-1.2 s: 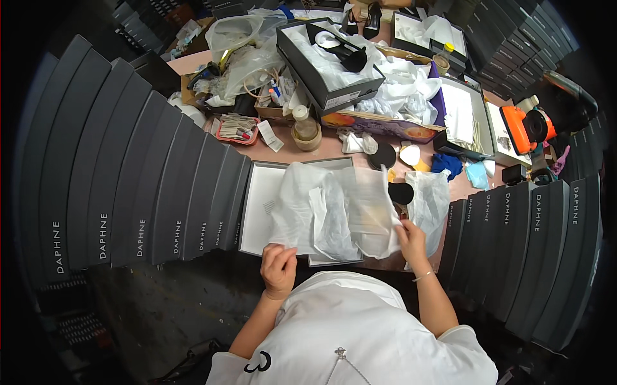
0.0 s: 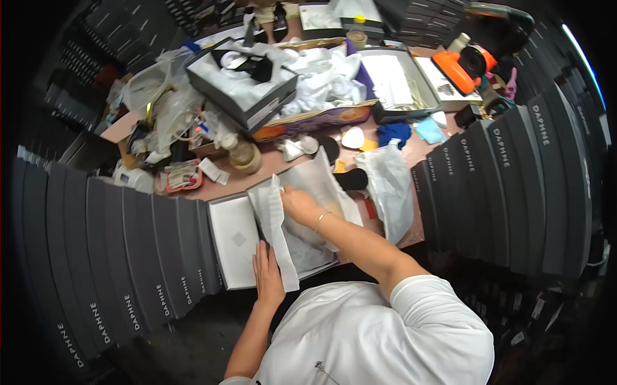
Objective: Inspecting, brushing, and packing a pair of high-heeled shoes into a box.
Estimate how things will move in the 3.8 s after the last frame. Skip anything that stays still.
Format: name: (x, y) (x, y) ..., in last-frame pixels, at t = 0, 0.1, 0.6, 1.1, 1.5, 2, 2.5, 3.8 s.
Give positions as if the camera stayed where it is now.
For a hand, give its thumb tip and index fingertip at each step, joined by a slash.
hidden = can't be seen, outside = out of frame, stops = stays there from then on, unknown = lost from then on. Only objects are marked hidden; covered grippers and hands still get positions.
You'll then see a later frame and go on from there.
dark gray shoe box lid with white inside: (236, 243) (236, 243) (236, 243) (236, 243) (236, 243) (236, 243) (236, 243) (206, 230)
shoe wrapped in a white bag: (389, 191) (389, 191) (391, 190) (314, 189) (250, 268) (247, 224) (282, 213) hidden
white tissue paper sheet: (299, 217) (300, 213) (320, 203) (300, 244) (300, 244) (300, 244) (300, 244) (284, 247)
left hand: (282, 267)/(271, 247) (296, 246)/(285, 227) (320, 219)/(309, 194) (277, 228)/(284, 203) (201, 267)/(214, 248) (200, 203)/(209, 189) (300, 218)/(298, 210) (234, 283)/(233, 274)
right hand: (284, 202)/(283, 197) (294, 195)/(293, 185) (399, 205)/(402, 194) (335, 229)/(353, 162) (242, 282)/(218, 270) (278, 263)/(284, 218) (305, 243)/(305, 215) (280, 261)/(275, 256)

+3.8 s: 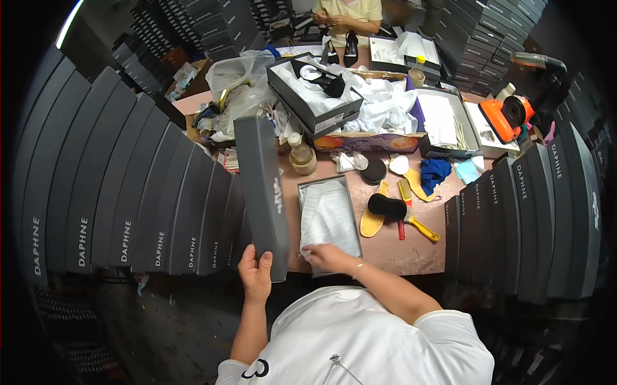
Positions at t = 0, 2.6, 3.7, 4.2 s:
closed dark gray shoe box with size label: hidden hidden (264, 218) (303, 258)
left hand: (268, 252)/(269, 246) (369, 266)/(370, 237) (210, 251)/(233, 213) (276, 255)/(293, 245)
right hand: (310, 255)/(306, 251) outside (386, 269)/(352, 265) (337, 270)/(309, 246)

